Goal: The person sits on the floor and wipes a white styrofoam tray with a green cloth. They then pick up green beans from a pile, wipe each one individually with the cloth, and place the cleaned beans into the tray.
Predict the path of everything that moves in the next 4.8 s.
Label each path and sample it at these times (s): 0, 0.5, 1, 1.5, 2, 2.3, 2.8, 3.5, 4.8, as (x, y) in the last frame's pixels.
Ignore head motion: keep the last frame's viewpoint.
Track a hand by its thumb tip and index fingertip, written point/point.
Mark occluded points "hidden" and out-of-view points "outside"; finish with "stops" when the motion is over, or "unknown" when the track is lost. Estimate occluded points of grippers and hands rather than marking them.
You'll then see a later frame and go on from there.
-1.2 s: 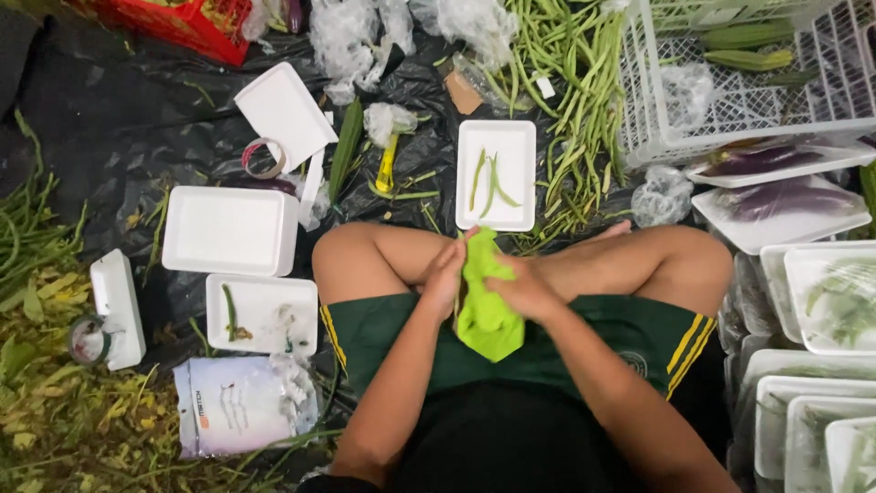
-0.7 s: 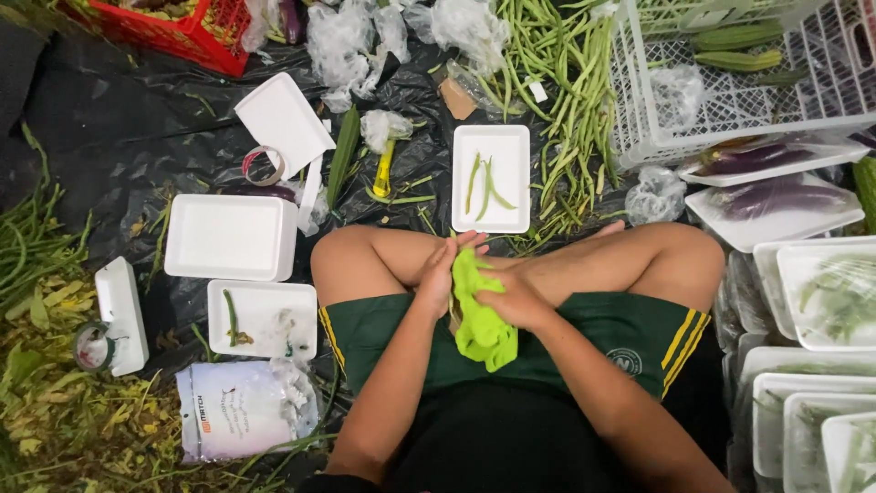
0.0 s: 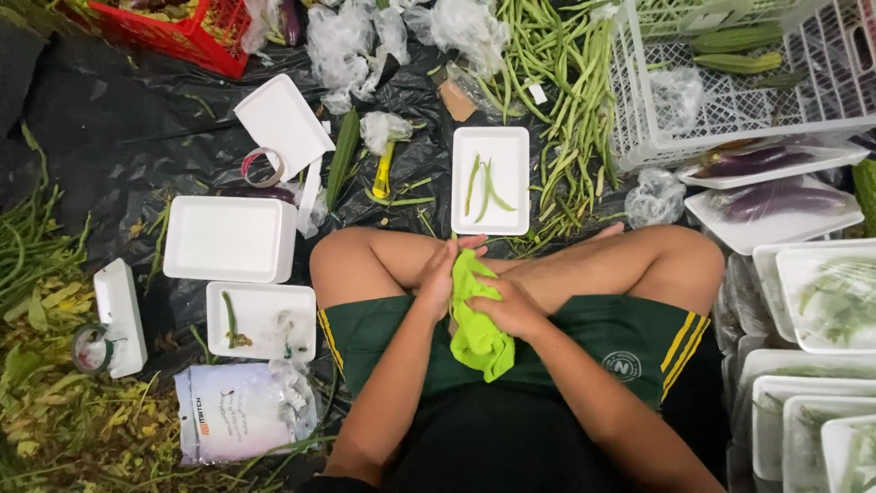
lime green cloth: (478, 319) (483, 325) (474, 322) (472, 312) (482, 333) (472, 310) (494, 342) (482, 338) (502, 305)
left hand: (448, 239)/(472, 238) (444, 237)/(471, 229) (437, 234)/(456, 217) (445, 236)/(461, 218) (436, 234)/(456, 219) (438, 235)/(460, 222) (438, 236)/(468, 226) stops
right hand: (469, 302)/(469, 284) (475, 308)/(468, 289) (462, 304)/(450, 287) (462, 284)/(461, 273) (473, 312)/(473, 300) (451, 300)/(460, 276) (479, 320)/(476, 313) (469, 334)/(455, 316) (502, 298)/(494, 285)

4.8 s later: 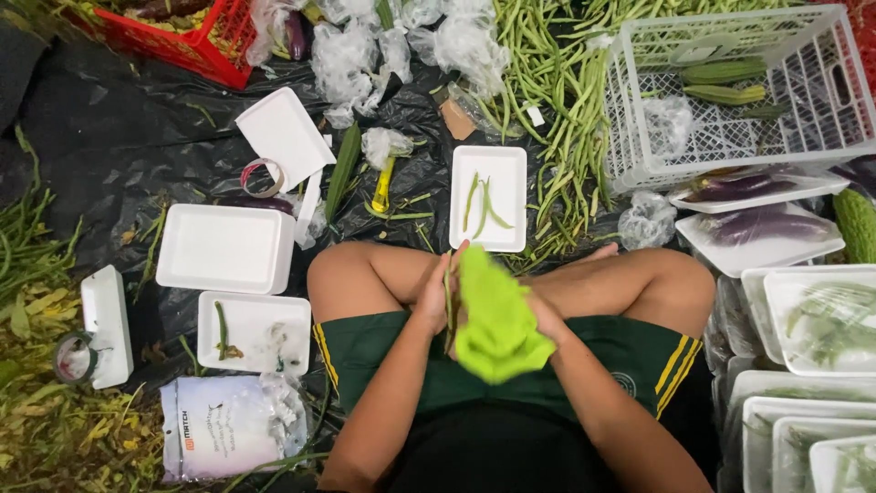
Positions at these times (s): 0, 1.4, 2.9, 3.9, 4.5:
lime green cloth: (495, 319) (474, 320) (489, 309) (481, 335) (482, 336)
right hand: (495, 312)/(487, 300) (459, 348)/(446, 320) (461, 314)/(448, 289) (459, 328)/(450, 314) (459, 330)/(454, 317)

